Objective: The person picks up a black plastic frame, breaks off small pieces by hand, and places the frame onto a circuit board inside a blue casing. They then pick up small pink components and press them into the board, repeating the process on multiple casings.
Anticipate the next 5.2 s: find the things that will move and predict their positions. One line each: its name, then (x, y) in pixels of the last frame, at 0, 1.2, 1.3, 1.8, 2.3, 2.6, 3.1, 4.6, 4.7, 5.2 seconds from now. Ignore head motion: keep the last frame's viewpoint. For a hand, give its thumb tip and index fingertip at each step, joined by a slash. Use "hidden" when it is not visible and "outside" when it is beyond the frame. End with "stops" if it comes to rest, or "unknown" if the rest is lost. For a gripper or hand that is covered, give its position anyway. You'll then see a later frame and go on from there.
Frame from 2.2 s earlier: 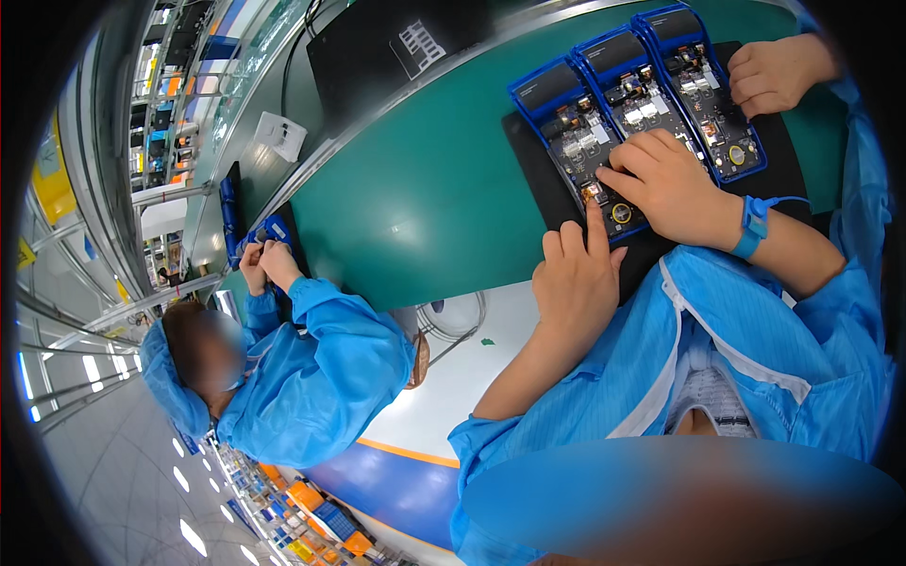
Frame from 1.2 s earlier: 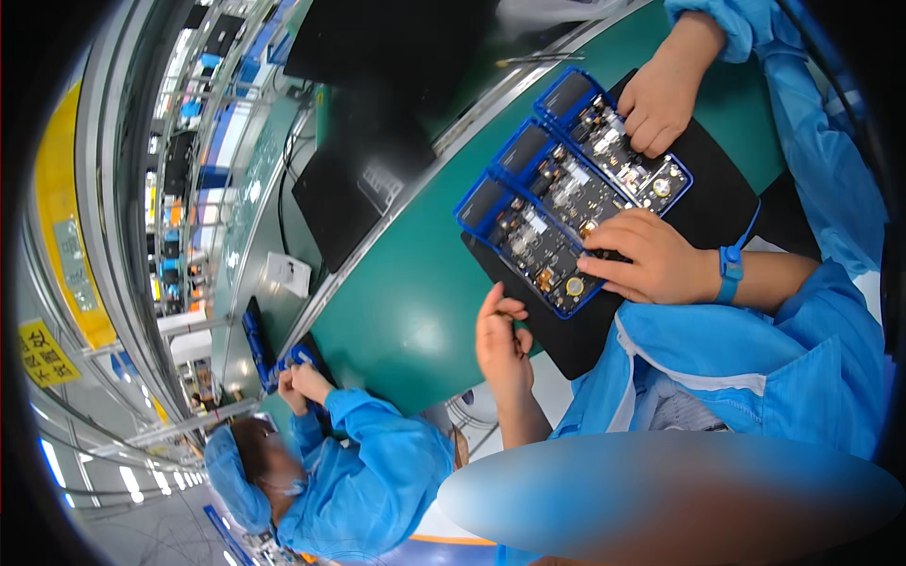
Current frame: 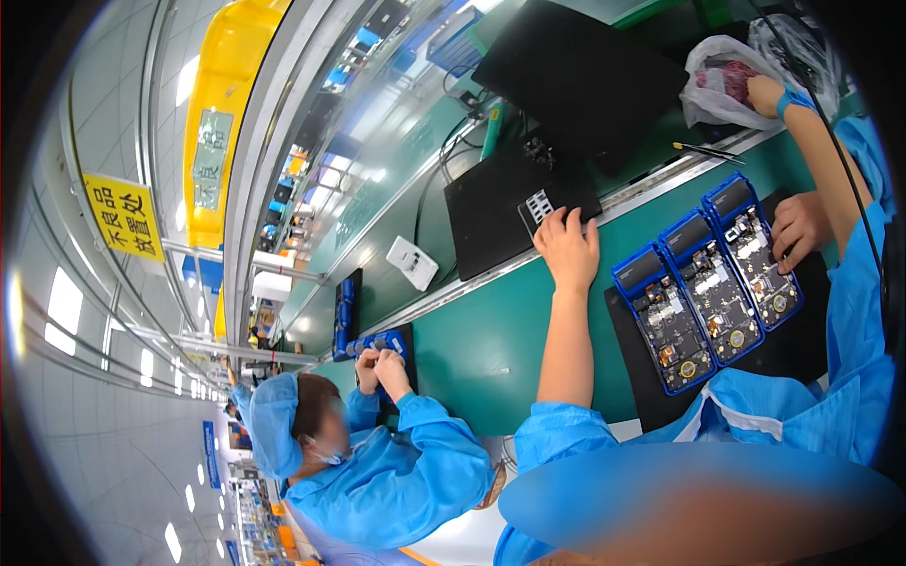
handful of small pink components: hidden (746, 92) (735, 194) (735, 361) (730, 375) (738, 381) hidden hidden hidden hidden
left hand: (589, 223)/(576, 210) (562, 289)/(569, 268) (632, 301)/(654, 277) (717, 340)/(743, 319) (716, 356)/(743, 335) (734, 375)/(747, 354) (721, 394)/(736, 371) (709, 382)/(724, 374) stops
right hand: (749, 145)/(741, 142) (749, 97)/(743, 96) (746, 176)/(735, 168) (762, 363)/(760, 347) (752, 393)/(751, 382) (753, 381)/(759, 373) (754, 343)/(757, 340) (738, 335)/(734, 327) stops

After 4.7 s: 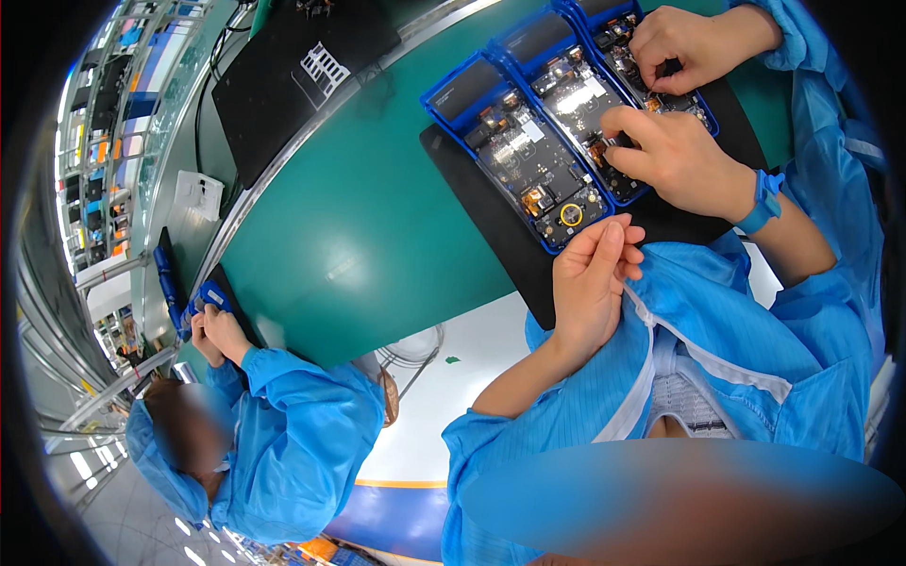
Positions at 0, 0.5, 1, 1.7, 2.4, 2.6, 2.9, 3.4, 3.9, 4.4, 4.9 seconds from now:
left hand: (607, 228)/(624, 215) (608, 227)/(626, 214) (596, 223)/(614, 205) (590, 228)/(607, 200) (605, 234)/(619, 206) (604, 235)/(618, 207) unknown
right hand: (633, 163)/(625, 153) (627, 170)/(621, 158) (647, 171)/(630, 156) (626, 188)/(631, 175) (608, 142)/(605, 133) (606, 144)/(602, 131) (603, 144)/(602, 132) (627, 158)/(602, 136) (642, 216)/(632, 201) (641, 225)/(646, 212) (658, 211)/(666, 202)

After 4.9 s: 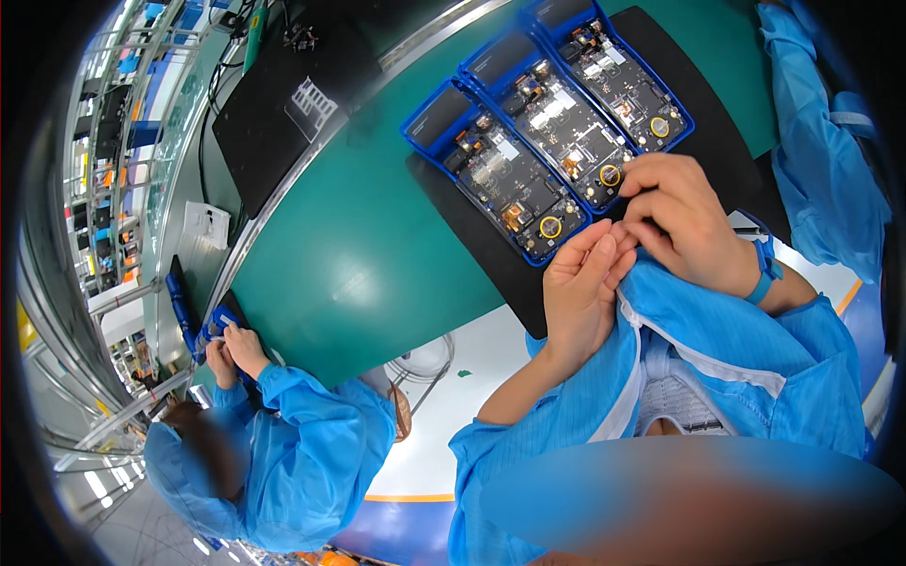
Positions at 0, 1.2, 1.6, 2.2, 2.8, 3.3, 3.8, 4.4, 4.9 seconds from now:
handful of small pink components: hidden (604, 241) (606, 243) (602, 246) (580, 268) hidden hidden (546, 278) (547, 277)
left hand: (600, 243)/(604, 219) (586, 238)/(601, 209) (588, 241)/(602, 209) (584, 241)/(597, 209) (558, 257)/(582, 216) (572, 267)/(575, 233) (536, 282)/(537, 250) stops
right hand: (638, 215)/(643, 206) (624, 138)/(632, 136) (623, 139)/(631, 137) (643, 158)/(622, 133) (615, 241)/(604, 223) (604, 259)/(599, 245) (558, 210)/(560, 204) (551, 223)/(553, 211) (563, 222)/(547, 207)

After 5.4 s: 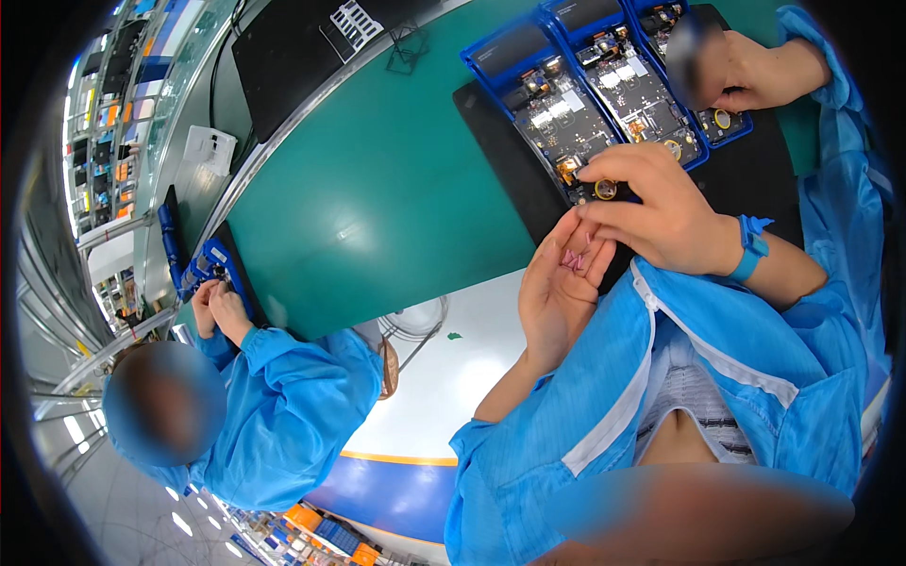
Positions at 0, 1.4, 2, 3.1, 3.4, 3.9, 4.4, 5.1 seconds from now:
handful of small pink components: (572, 259) hidden (580, 262) (595, 264) (596, 263) (598, 265) (591, 261) (582, 256)
right hand: (616, 221)/(599, 200) (589, 162)/(585, 153) (610, 168)/(588, 146) (615, 259)/(613, 243) (618, 249)/(616, 234) (619, 256)/(618, 239) (625, 251)/(630, 238) (642, 160)/(647, 154)

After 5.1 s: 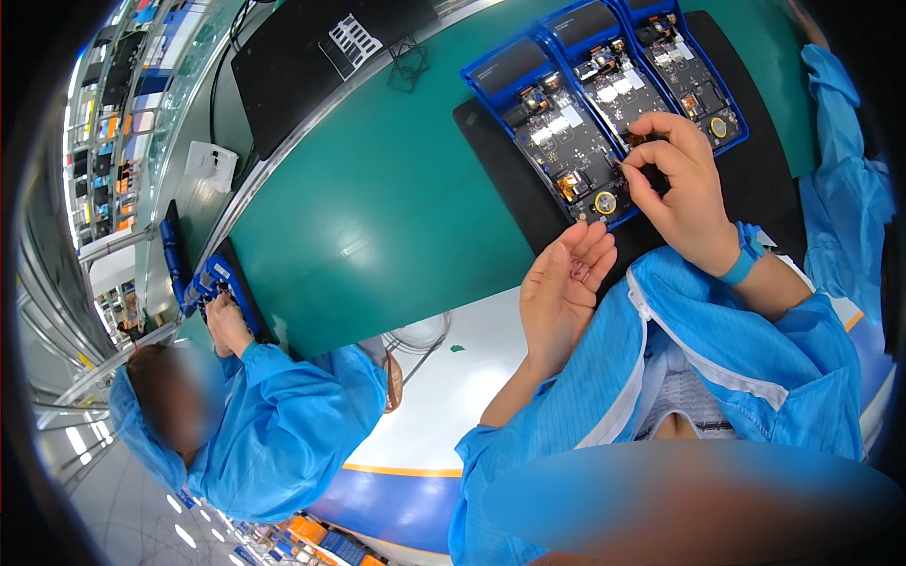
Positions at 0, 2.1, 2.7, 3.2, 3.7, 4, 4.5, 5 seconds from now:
right hand: (636, 171)/(640, 165) (633, 159)/(635, 154) (633, 158)/(635, 152) (632, 166)/(635, 157) (634, 164)/(629, 146) (632, 169)/(626, 152) (606, 185)/(609, 171) (605, 203)/(612, 200)

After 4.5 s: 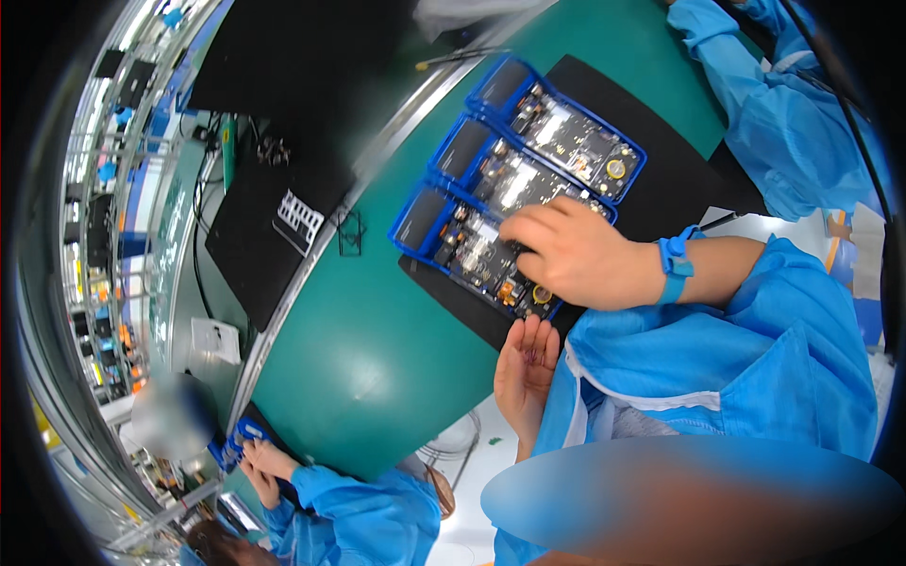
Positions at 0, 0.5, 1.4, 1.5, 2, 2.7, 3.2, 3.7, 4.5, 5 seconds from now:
left hand: (507, 355)/(517, 322) (501, 353)/(519, 323) (519, 341)/(527, 314) (532, 337)/(535, 309) (561, 327)/(551, 301) stops
right hand: (540, 275)/(539, 261) (539, 296)/(543, 293) (563, 260)/(564, 254) (559, 260)/(559, 255) (555, 250)/(554, 245) (556, 248)/(555, 244) (556, 246)/(551, 240) (555, 256)/(550, 239) (576, 263)/(544, 244) (569, 261)/(548, 246)

